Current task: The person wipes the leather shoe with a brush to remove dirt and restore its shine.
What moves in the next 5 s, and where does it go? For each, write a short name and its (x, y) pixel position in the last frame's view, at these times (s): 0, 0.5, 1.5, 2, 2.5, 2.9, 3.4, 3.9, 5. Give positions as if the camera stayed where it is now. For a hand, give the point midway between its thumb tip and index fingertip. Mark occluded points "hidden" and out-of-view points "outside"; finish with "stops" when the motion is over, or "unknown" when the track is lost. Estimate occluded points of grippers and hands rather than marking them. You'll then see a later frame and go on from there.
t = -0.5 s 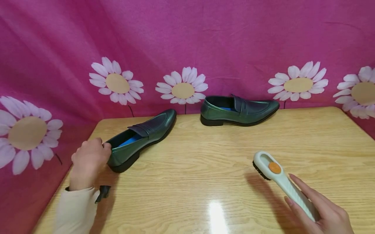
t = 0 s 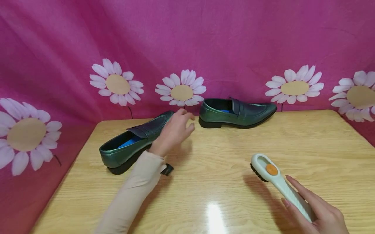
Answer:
dark green leather loafer: (236, 114) (238, 115) (244, 166) (250, 182) (250, 188) (247, 182) (246, 181) (248, 186) (244, 177)
white shoe brush with orange button: (279, 182) (280, 183) (277, 187) (258, 202) (235, 201) (226, 209) (223, 211) (224, 211) (225, 213)
left hand: (195, 121) (216, 112) (213, 159) (211, 170) (208, 170) (202, 167) (200, 167) (205, 171) (199, 164)
right hand: (284, 184) (284, 186) (281, 188) (260, 209) (238, 213) (229, 218) (227, 220) unknown

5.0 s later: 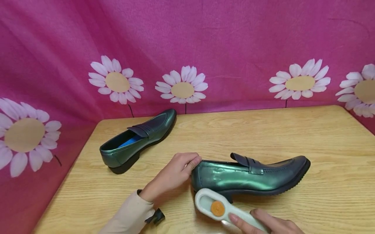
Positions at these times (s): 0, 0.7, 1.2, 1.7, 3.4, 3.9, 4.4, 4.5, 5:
white shoe brush with orange button: (229, 214) (249, 194) (249, 200) (246, 205) (242, 210) (239, 212) (252, 198) (255, 195) (254, 195)
left hand: (201, 162) (202, 165) (203, 166) (204, 167) (209, 166) (207, 165) (207, 164) (207, 164) (214, 163)
right hand: (237, 221) (252, 208) (255, 208) (253, 214) (251, 215) (251, 217) unknown

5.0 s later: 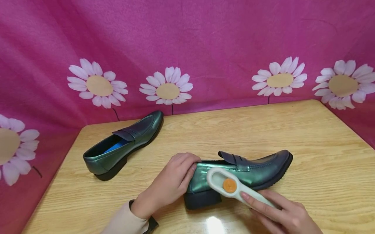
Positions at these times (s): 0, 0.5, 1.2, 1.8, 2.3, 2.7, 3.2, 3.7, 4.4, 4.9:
dark green leather loafer: (236, 174) (235, 172) (233, 172) (233, 171) (234, 173) (225, 170) (212, 168) (208, 175) stops
white shoe brush with orange button: (240, 191) (249, 186) (260, 179) (259, 184) (260, 188) (256, 186) (260, 179) (255, 186) (246, 195) (264, 180)
left hand: (202, 162) (208, 163) (207, 161) (209, 162) (215, 168) (204, 162) (186, 157) (181, 159) (182, 160) (182, 157)

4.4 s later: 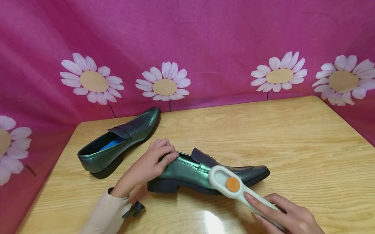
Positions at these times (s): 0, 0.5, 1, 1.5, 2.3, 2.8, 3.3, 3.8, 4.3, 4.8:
dark green leather loafer: (204, 173) (204, 171) (203, 167) (204, 168) (204, 172) (204, 175) (205, 169) (204, 155) (204, 161) (203, 165)
white shoe brush with orange button: (243, 193) (262, 178) (273, 170) (281, 165) (282, 169) (272, 180) (256, 187) (280, 170) (246, 180) (256, 172)
left hand: (179, 157) (179, 154) (177, 152) (177, 153) (178, 157) (178, 160) (179, 152) (180, 153) (180, 163) (176, 168)
right hand: (253, 196) (265, 183) (276, 176) (279, 170) (284, 175) (276, 187) (260, 190) (281, 173) (250, 186) (254, 180)

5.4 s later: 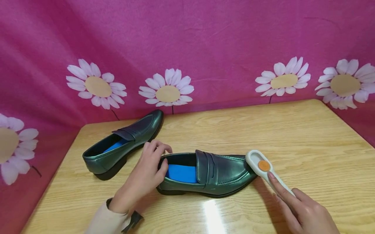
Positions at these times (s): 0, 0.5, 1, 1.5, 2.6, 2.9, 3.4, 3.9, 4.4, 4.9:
white shoe brush with orange button: (270, 176) (269, 177) (264, 179) (247, 190) (226, 177) (220, 159) (218, 171) (223, 184) (232, 163) (271, 167)
left hand: (172, 155) (165, 159) (168, 158) stops
right hand: (269, 185) (269, 185) (263, 188) (250, 197) (227, 187) (222, 167) (220, 180) (224, 192) (233, 168) (266, 173)

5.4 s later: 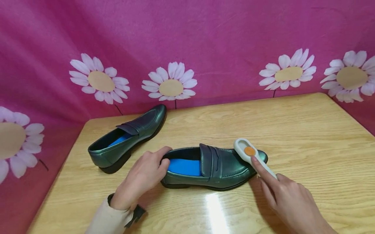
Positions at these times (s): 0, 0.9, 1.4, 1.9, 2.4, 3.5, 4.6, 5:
dark green leather loafer: (212, 167) (212, 167) (212, 167) (212, 168) (212, 168) (215, 161) (220, 161) (220, 162)
white shoe brush with orange button: (255, 161) (249, 172) (261, 165) (258, 165) (247, 160) (275, 151) (271, 154) (275, 153)
left hand: (174, 152) (174, 152) (173, 153) (171, 155) (172, 156) (171, 167) (179, 178) (180, 186)
right hand: (253, 170) (251, 181) (257, 174) (258, 173) (249, 170) (268, 156) (267, 164) (269, 164)

